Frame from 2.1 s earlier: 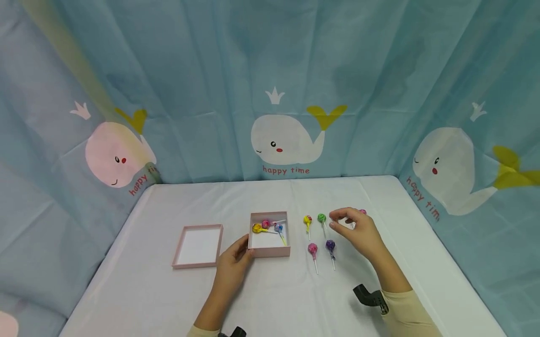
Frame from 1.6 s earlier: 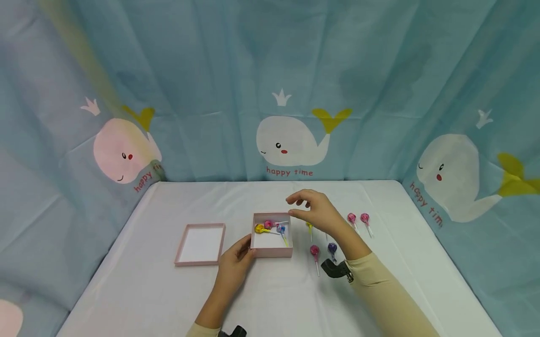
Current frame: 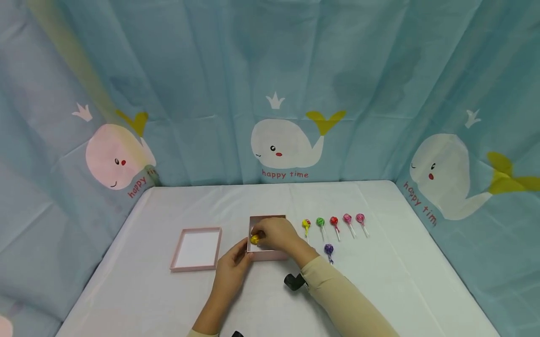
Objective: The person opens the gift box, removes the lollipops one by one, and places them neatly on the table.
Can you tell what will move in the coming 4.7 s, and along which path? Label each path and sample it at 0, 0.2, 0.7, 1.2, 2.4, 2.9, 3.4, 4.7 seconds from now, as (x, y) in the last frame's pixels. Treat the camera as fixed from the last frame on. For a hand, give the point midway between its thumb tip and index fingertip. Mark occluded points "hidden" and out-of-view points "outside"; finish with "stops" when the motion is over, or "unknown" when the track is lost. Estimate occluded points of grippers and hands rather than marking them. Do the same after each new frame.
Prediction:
yellow lollipop: (255, 240) (255, 241) (255, 235) (263, 224) (318, 236) (338, 238) (346, 237) (344, 248)
right hand: (248, 241) (249, 242) (249, 236) (255, 227) (312, 240) (334, 242) (342, 239) (338, 250)

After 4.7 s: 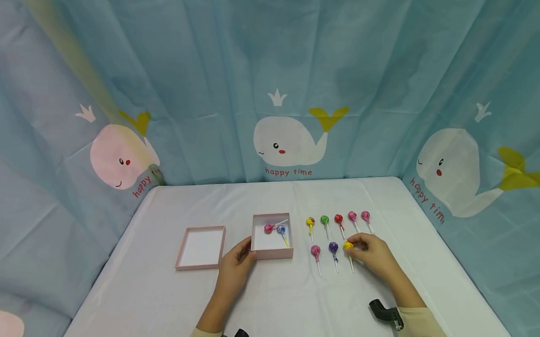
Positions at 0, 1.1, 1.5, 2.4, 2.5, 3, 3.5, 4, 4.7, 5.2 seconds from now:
right hand: (342, 249) (348, 238) (343, 228) (285, 214) (282, 215) (269, 220) (262, 226) (260, 229) stops

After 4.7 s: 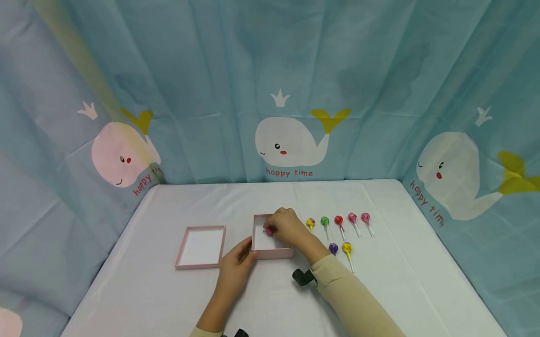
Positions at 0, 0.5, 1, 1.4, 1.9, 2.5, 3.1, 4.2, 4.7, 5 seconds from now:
pink lollipop: (269, 231) (266, 230) (269, 222) (281, 223) (308, 227) (342, 233) (359, 234) (367, 245) stops
right hand: (261, 231) (258, 232) (261, 224) (273, 225) (301, 230) (336, 237) (354, 238) (360, 246) stops

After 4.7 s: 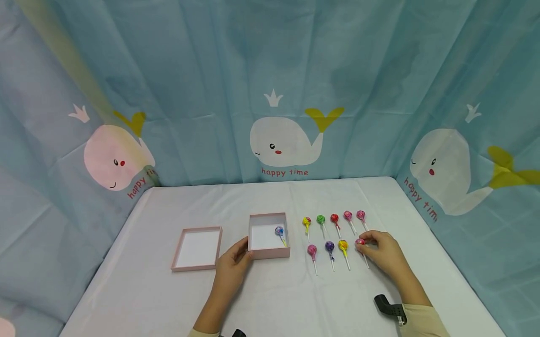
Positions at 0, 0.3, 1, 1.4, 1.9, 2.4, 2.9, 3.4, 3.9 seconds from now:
right hand: (354, 244) (355, 244) (359, 238) (357, 229) (329, 213) (288, 212) (272, 221) (268, 228) (270, 233)

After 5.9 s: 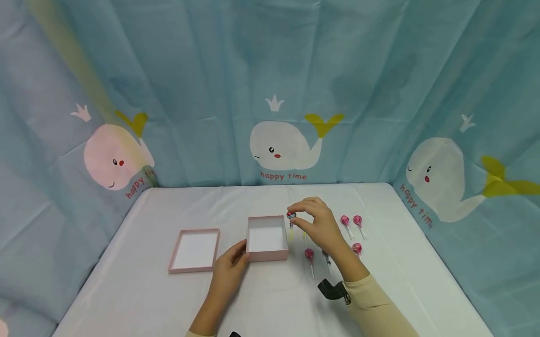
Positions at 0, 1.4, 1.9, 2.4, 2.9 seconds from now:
blue lollipop with yellow stick: (291, 217) (369, 235) (371, 243) (370, 247) (369, 247)
right hand: (285, 217) (364, 235) (366, 242) (364, 246) (364, 246)

